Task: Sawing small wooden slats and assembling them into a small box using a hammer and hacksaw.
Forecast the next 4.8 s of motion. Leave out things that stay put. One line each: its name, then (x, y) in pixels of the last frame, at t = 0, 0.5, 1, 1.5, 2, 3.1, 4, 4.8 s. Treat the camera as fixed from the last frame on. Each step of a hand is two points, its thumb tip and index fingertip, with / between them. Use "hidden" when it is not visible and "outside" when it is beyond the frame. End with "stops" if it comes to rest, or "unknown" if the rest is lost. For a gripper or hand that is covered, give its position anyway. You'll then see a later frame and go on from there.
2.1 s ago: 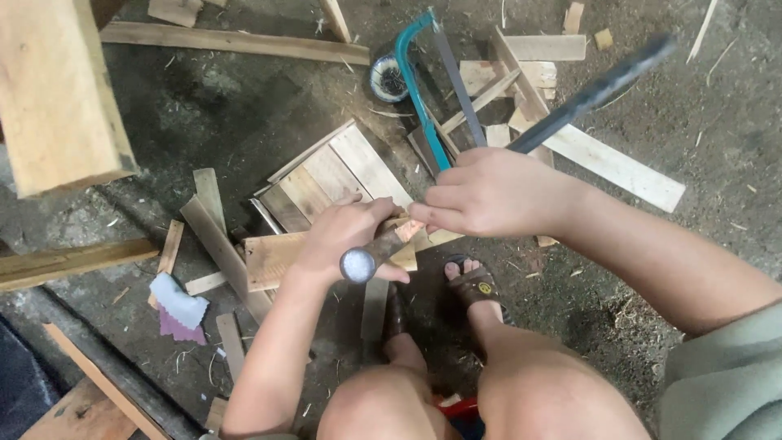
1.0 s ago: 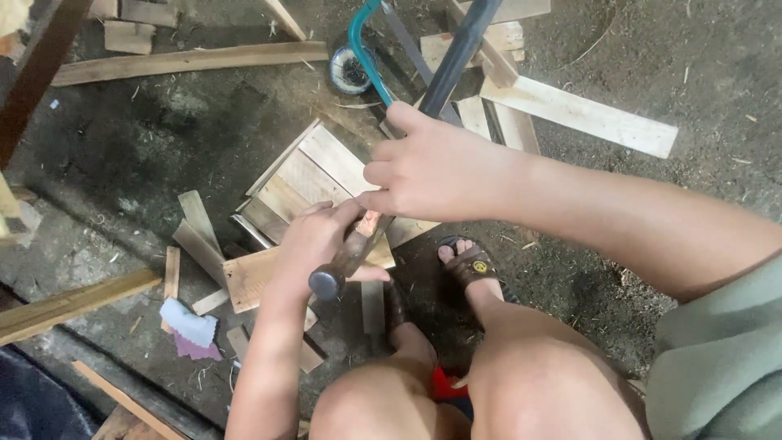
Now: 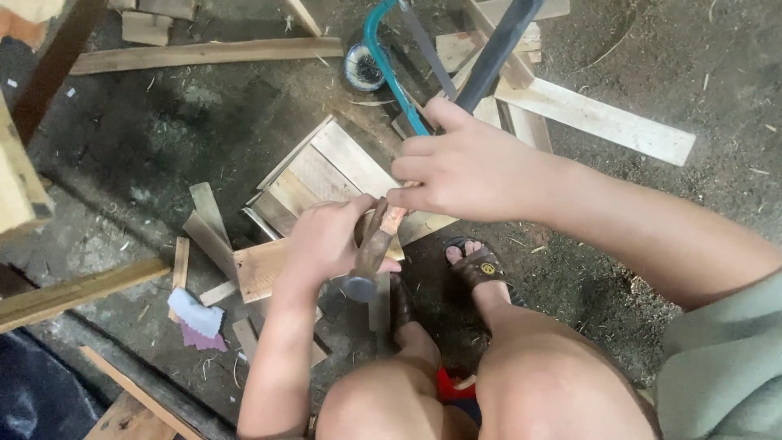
claw hammer: (452, 128) (441, 128) (444, 149) (522, 202) (516, 226) (518, 257) (433, 191) (454, 165)
left hand: (400, 277)/(377, 211) (398, 269)/(378, 214) (395, 256)/(340, 235) (395, 267)/(372, 208) (399, 265)/(374, 206) (397, 255)/(369, 202) (396, 265)/(365, 209) (396, 269)/(370, 203)
right hand: (396, 212)/(408, 194) (379, 219)/(390, 195) (408, 182)/(406, 157) (510, 230)/(489, 216) (467, 243)/(474, 224) (541, 240)/(508, 245) (400, 194)/(372, 189) (397, 193)/(377, 187)

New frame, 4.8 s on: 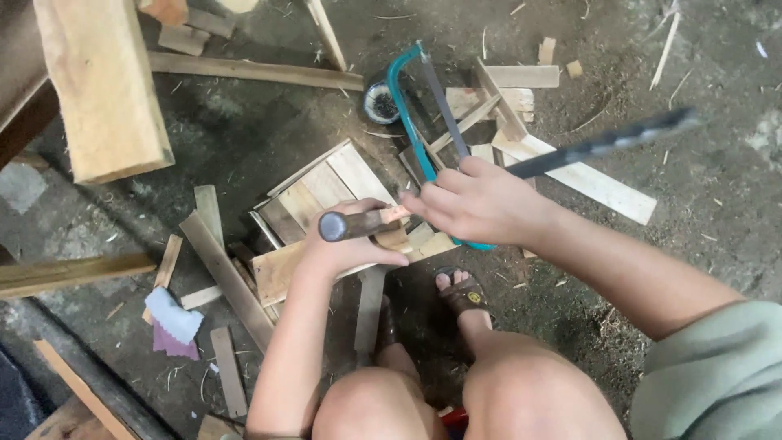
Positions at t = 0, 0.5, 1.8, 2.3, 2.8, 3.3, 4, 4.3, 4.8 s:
claw hammer: (477, 183) (480, 178) (489, 251) (473, 260) (460, 265) (465, 256) (528, 272) (520, 246) (469, 279)
right hand: (424, 201)/(408, 194) (448, 189)/(425, 182) (481, 251)/(484, 256) (468, 263)/(474, 272) (450, 261)/(457, 282) (454, 243)/(460, 273) (482, 269)/(488, 272) (492, 259)/(494, 266) (455, 276)/(454, 277)

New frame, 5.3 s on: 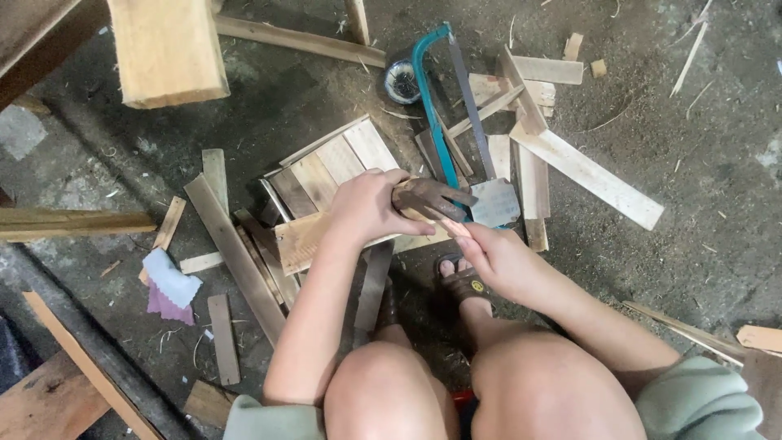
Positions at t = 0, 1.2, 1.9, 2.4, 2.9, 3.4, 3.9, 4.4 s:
claw hammer: (470, 244) (499, 240) (487, 246) (521, 220) (527, 225) (530, 223) (521, 235) (522, 236)
open wooden box frame: (348, 232) (350, 235) (345, 232) (352, 240) (410, 219) (401, 287) (350, 314) (326, 303)
left hand: (437, 239)/(413, 185) (439, 235)/(413, 184) (438, 237)/(412, 186) (438, 249)/(407, 191) (380, 280)/(368, 198) (337, 348)/(330, 259) (315, 359)/(254, 290) (318, 351)/(266, 272)
right hand: (460, 234)/(457, 243) (488, 236)/(494, 241) (490, 241)/(486, 231) (514, 212)/(502, 209) (523, 208)/(509, 213) (524, 213)/(522, 217) (512, 230)/(523, 225) (524, 240)/(520, 224)

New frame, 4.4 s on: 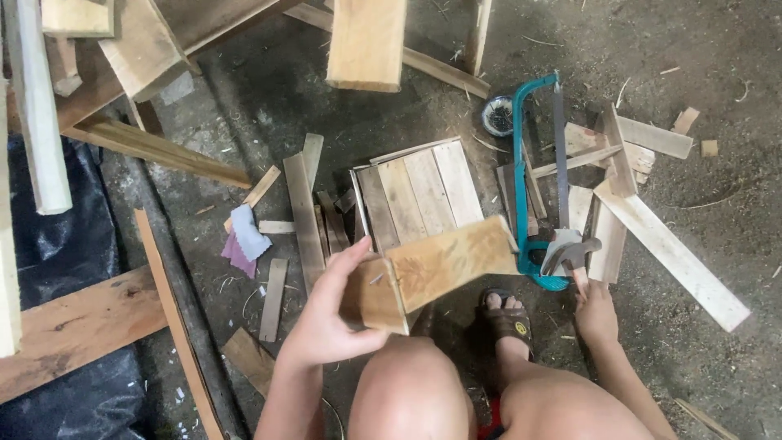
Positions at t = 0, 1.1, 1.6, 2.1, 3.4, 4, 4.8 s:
claw hammer: (584, 293) (620, 310) stops
open wooden box frame: (428, 275) (268, 294) (293, 292) (301, 289) (308, 290) stops
thin grey wooden slat: (423, 320) (423, 320) (423, 320) (423, 320) (448, 213) (456, 208) (450, 212)
grey sandpaper square: (561, 249) (561, 249) (561, 249) (561, 249) (569, 241) (631, 255) (611, 264)
left hand: (384, 323)/(367, 240) (196, 316)/(180, 298) (236, 317)/(234, 314) (262, 312)/(250, 318) (432, 239)/(420, 210) (447, 236)/(435, 205) (443, 237)/(434, 209)
right hand: (585, 298)/(585, 281) (604, 307)/(613, 300) (618, 311)/(623, 303) (597, 314)/(602, 296) (539, 278)/(550, 247) (583, 287)/(590, 265) (532, 287)/(537, 269)

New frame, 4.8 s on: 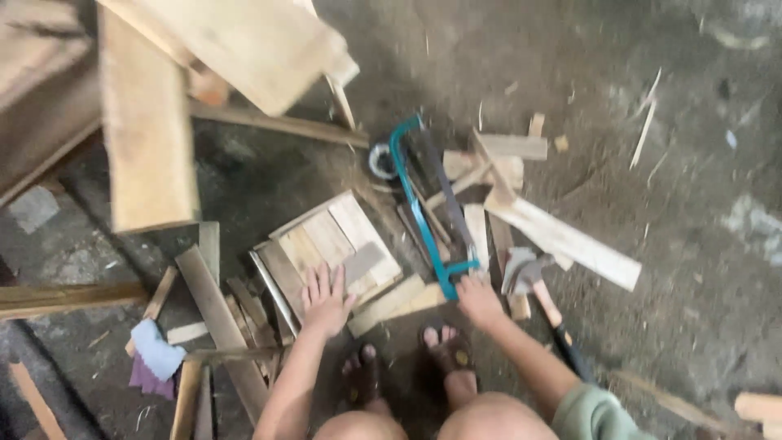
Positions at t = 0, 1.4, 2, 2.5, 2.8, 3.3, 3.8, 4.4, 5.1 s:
teal hacksaw: (431, 205) (431, 210) (399, 222) (399, 213) (402, 221) (402, 213) (403, 210) (395, 219) (430, 215)
thin grey wooden slat: (352, 269) (383, 256) (382, 252) (384, 253) (383, 257) (376, 261) (373, 256) (373, 255) (364, 258)
left hand: (355, 294)/(340, 268) (387, 285)/(384, 256) (383, 283)/(382, 253) (383, 284)/(382, 254) (377, 284)/(379, 258) (370, 279)/(367, 267) (358, 263)/(340, 248) (377, 269)/(367, 242) (358, 285)/(338, 268)
right hand: (462, 306)/(460, 287) (470, 290)/(474, 306) (445, 284)/(456, 293) (447, 288)/(456, 291) (451, 294)/(458, 295) (452, 290)/(457, 293) (450, 292)/(455, 299) (444, 291)/(449, 294) (469, 293)/(473, 303)

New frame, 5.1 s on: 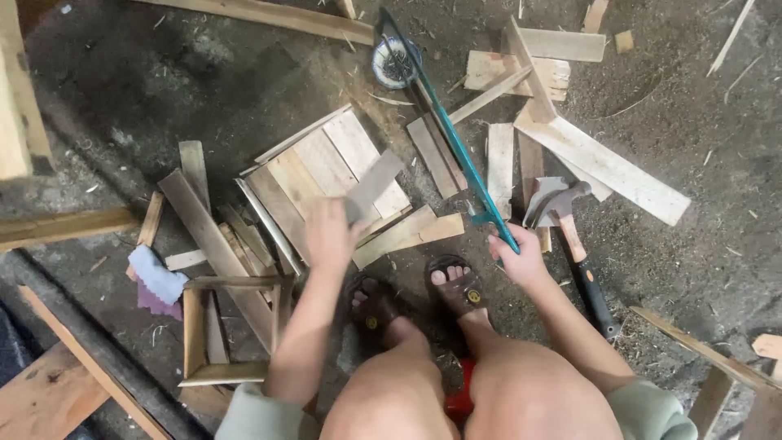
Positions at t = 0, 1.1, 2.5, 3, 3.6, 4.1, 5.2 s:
teal hacksaw: (452, 141) (517, 134) (512, 133) (511, 139) (528, 133) stops
thin grey wooden slat: (370, 189) (258, 259) stops
short brown wooden slat: (437, 156) (437, 156) (375, 170) (379, 193) (363, 189) (359, 187) (361, 176)
left hand: (364, 220)/(341, 200) (430, 212)/(425, 200) (321, 186)/(300, 159) (314, 168)/(305, 150) (305, 166)/(299, 165) (331, 198)/(319, 187) (382, 207)/(365, 169)
right hand: (491, 235)/(494, 247) (530, 234)/(531, 247) (533, 232)/(538, 242) (532, 235)/(538, 245) (553, 217)/(548, 246) (553, 218)/(545, 247) (546, 225)/(541, 252)

